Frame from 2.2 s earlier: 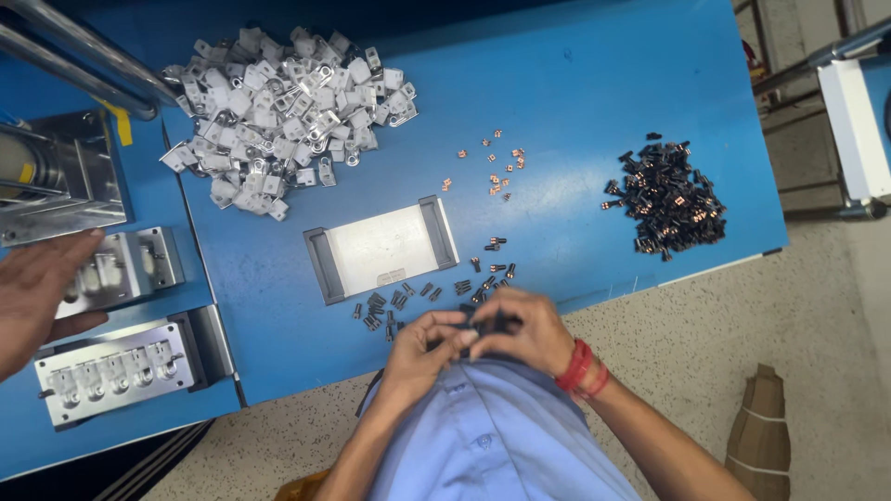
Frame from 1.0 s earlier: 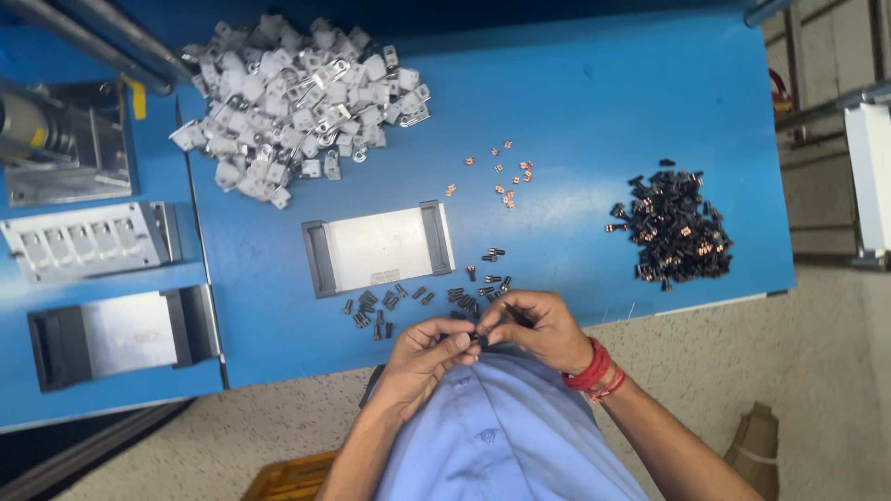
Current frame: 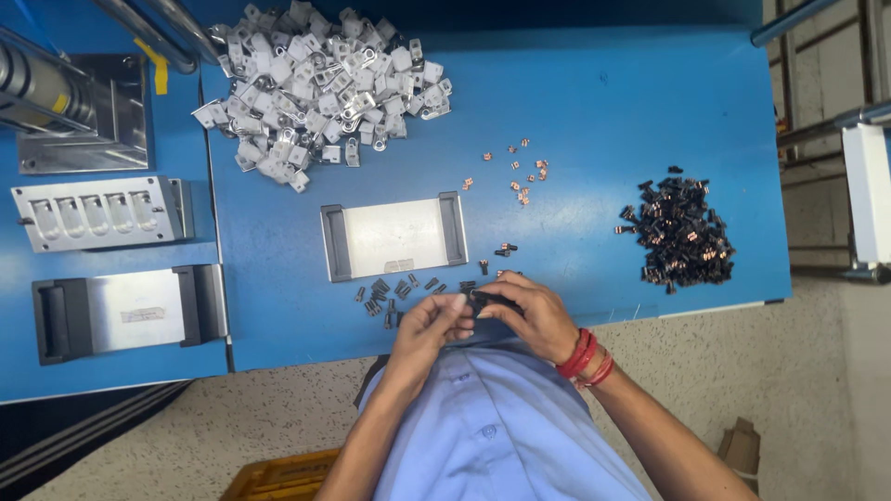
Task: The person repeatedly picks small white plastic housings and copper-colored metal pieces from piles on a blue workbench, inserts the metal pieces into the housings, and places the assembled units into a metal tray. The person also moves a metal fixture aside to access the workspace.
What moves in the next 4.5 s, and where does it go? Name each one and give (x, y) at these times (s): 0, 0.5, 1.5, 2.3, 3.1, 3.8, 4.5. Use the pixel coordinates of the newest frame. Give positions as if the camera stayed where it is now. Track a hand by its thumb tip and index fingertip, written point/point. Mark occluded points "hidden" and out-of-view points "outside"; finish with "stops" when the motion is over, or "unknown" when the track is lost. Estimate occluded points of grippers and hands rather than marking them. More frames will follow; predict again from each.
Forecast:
small black-handled screwdriver: (498, 301) (522, 311) hidden (566, 183) (516, 334) (528, 268) (517, 310)
left hand: (462, 305)/(468, 302) (484, 315)/(494, 301) (432, 245)/(425, 240) (453, 308)/(449, 295) (476, 341)/(472, 302) (447, 323)/(457, 303) (436, 299)/(448, 295)
right hand: (484, 318)/(482, 294) (499, 333)/(496, 308) outside (539, 191)/(545, 180) (489, 354)/(481, 327) (506, 273)/(503, 242) (490, 308)/(487, 301)

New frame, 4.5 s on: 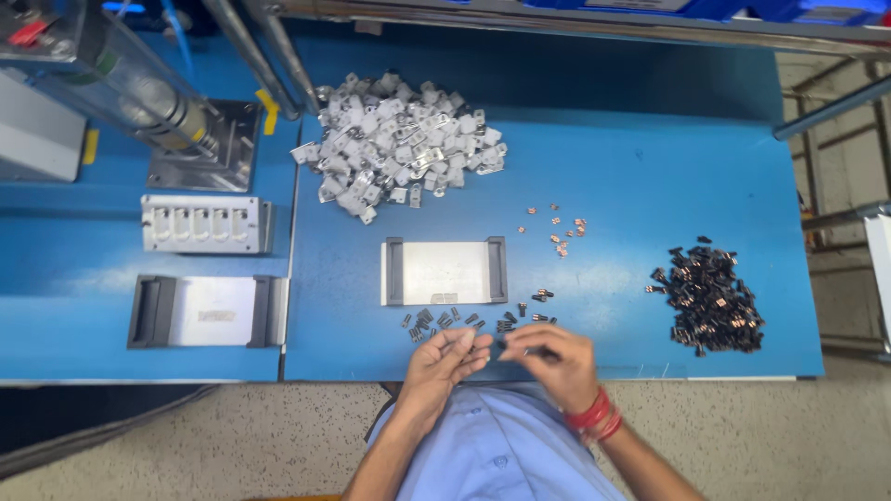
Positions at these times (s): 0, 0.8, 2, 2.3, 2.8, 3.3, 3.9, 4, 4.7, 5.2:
small black-handled screwdriver: (540, 354) (544, 373) (535, 394) (543, 393) (554, 319) (568, 220) (529, 357) (527, 355) (536, 350) (533, 346)
handful of small black plastic housings: (427, 324) (427, 324) (427, 324) (427, 324) hidden hidden hidden hidden (430, 321) (427, 343)
left hand: (464, 336)/(475, 334) (519, 378)/(515, 358) (495, 374)/(495, 346) (506, 375)/(502, 344) (490, 353)/(480, 312) (482, 350)/(472, 316) (472, 349)/(463, 311) (467, 345)/(459, 309) (451, 315)/(442, 303) (411, 303)/(428, 295)
right hand: (515, 349)/(512, 341) (519, 387)/(519, 357) (507, 381)/(508, 363) (519, 381)/(518, 361) (534, 336)/(541, 302) (545, 222)/(558, 217) (506, 371)/(511, 356) (505, 371)/(511, 354) (513, 365)/(515, 346) (507, 356)/(512, 342)

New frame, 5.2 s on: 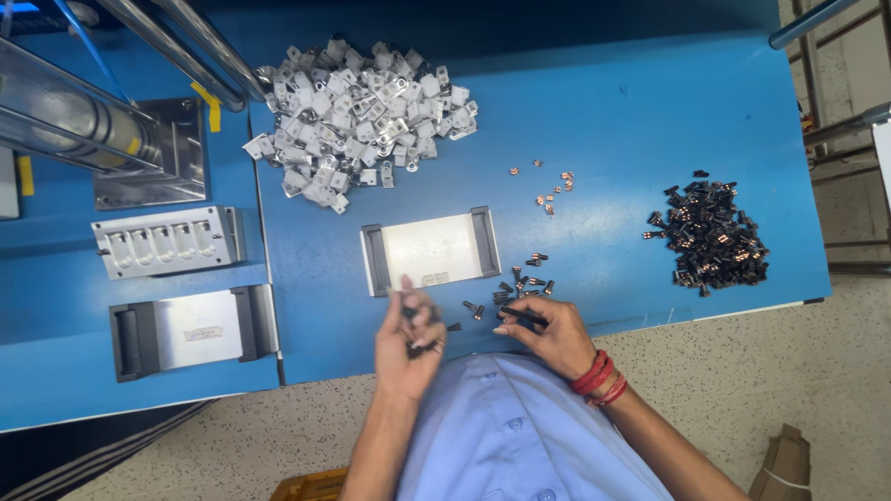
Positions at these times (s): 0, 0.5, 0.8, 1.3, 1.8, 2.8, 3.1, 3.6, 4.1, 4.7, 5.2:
small black-handled screwdriver: (525, 317) (521, 306) (532, 314) (537, 327) (526, 347) (606, 239) (591, 239) (515, 337) (549, 279) (548, 290) (527, 348)
handful of small black plastic housings: (418, 331) (435, 347) (456, 342) (470, 344) hidden hidden hidden hidden hidden (460, 341) (464, 342)
left hand: (396, 294)/(412, 283) (436, 320)/(457, 302) (484, 328)/(489, 320) (503, 333)/(507, 327) (495, 345)/(496, 345) (494, 335)/(503, 327) (495, 338)/(500, 332) (482, 332)/(486, 325) (485, 328)/(495, 324) (484, 331)/(479, 324) (495, 352)/(490, 329)
right hand: (500, 332)/(504, 316) (497, 322)/(501, 307) (511, 329)/(510, 312) (519, 336)/(517, 316) (499, 367)/(509, 337) (578, 241)/(589, 229) (566, 244)/(580, 234) (498, 344)/(497, 324) (513, 303)/(526, 283) (526, 292)/(523, 278) (506, 363)/(504, 334)

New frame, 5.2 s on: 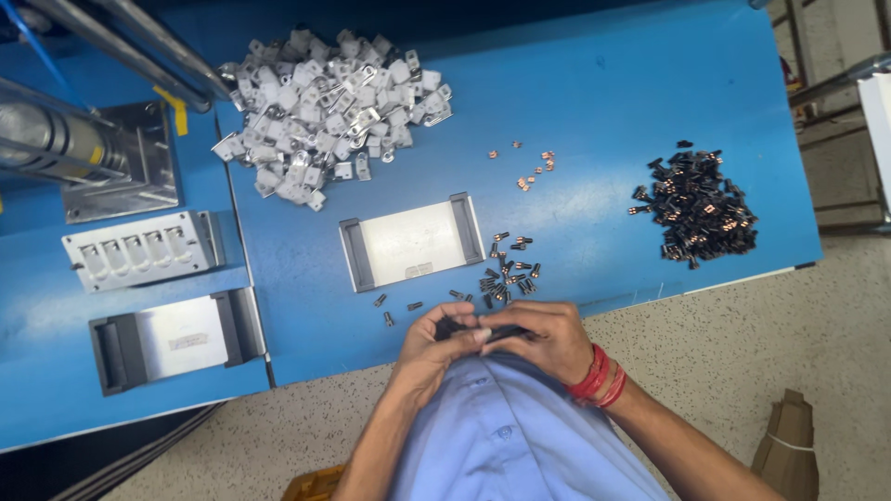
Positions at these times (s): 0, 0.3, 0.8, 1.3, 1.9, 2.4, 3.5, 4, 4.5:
small black-handled screwdriver: (508, 331) (549, 265) (535, 184) (525, 174) (527, 136) (544, 138) (535, 281) (531, 198) (497, 304)
left hand: (479, 336)/(473, 314) (471, 310)/(483, 299) (474, 314)/(481, 297) (462, 313)/(478, 302) (461, 311)/(475, 311) (490, 294)/(505, 300) (488, 310)/(491, 307) (474, 300)/(482, 290) (461, 301)/(465, 292)
right hand: (487, 347)/(484, 318) (516, 280)/(529, 260) (512, 189)/(526, 180) (506, 188)/(518, 178) (505, 150)/(515, 140) (513, 156)/(534, 137) (507, 294)/(517, 271) (513, 206)/(520, 189) (483, 311)/(479, 291)

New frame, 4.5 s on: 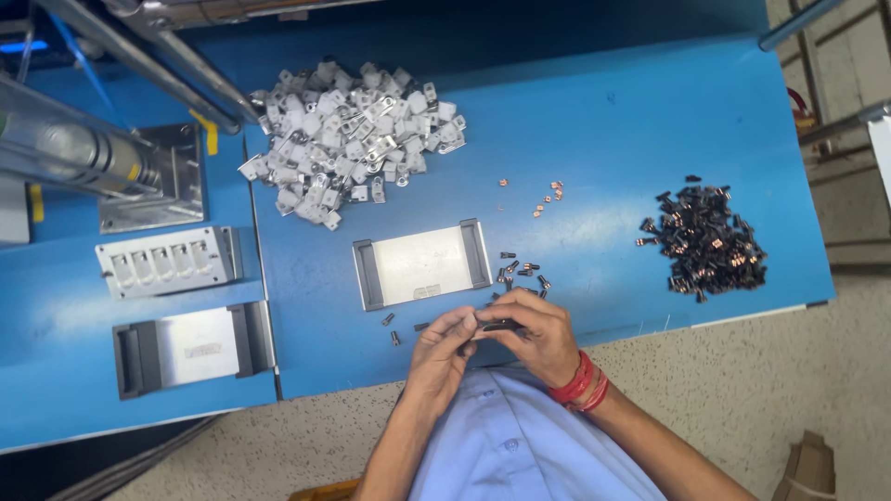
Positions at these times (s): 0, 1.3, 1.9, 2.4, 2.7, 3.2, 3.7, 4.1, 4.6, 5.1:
small black-handled screwdriver: (500, 326) (568, 345) (508, 215) (500, 330) (515, 334) (563, 273) (539, 253) (511, 325) (538, 349) (553, 213)
left hand: (466, 321)/(470, 312) (554, 354)/(545, 351) (465, 331)/(468, 318) (451, 319)/(470, 315) (489, 326)/(496, 335) (503, 325)/(510, 315) (478, 316)/(489, 307) (475, 327)/(480, 312) (508, 354)/(510, 332) (485, 327)/(494, 321)
right hand: (486, 332)/(482, 311) (554, 361)/(542, 337) (491, 219)/(497, 204) (487, 335)/(476, 316) (504, 338)/(493, 317) (535, 290)/(548, 258) (518, 262)/(516, 245) (492, 331)/(489, 313) (517, 371)/(507, 344) (535, 217)/(542, 204)

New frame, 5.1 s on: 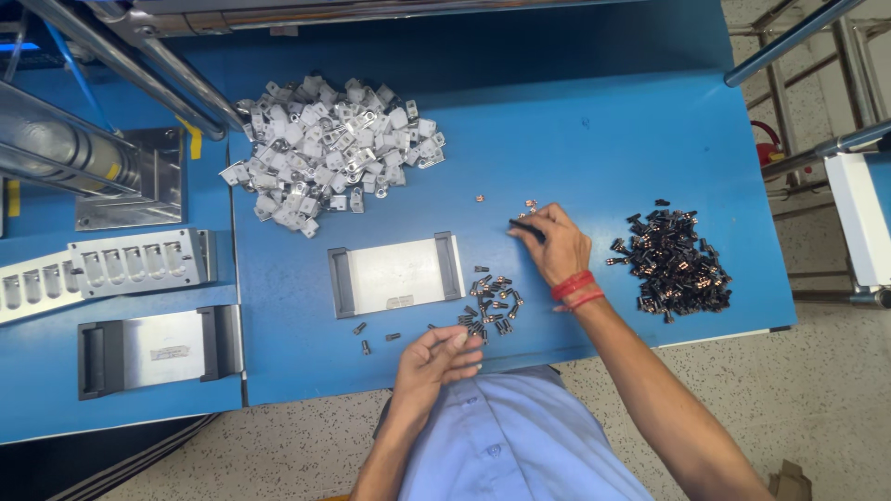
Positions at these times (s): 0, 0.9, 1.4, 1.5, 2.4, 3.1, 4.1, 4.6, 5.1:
small black-handled screwdriver: (528, 230) (485, 387) (558, 281) (569, 266) (463, 361) (556, 254) (480, 372) (550, 256) (549, 222)
small black plastic housing: (393, 337) (393, 337) (393, 337) (393, 337) (393, 337) hidden (454, 383) hidden hidden
small black plastic housing: (366, 347) (366, 347) (366, 347) (366, 347) (366, 347) (366, 347) (366, 347) (368, 352) (398, 351)
left hand: (456, 339)/(466, 334) (466, 398)/(469, 350) (424, 357)/(408, 325) (429, 357)/(418, 332) (437, 366)/(445, 363) (398, 341)/(396, 325) (454, 383)/(454, 370) (381, 359)/(373, 345) (405, 354)/(398, 348)
right hand: (510, 233)/(518, 221) (468, 406)/(458, 383) (532, 291)/(544, 271) (539, 272)/(552, 257) (442, 371)/(444, 353) (527, 250)/(545, 240) (459, 393)/(450, 363) (520, 250)/(532, 243) (525, 222)/(531, 216)

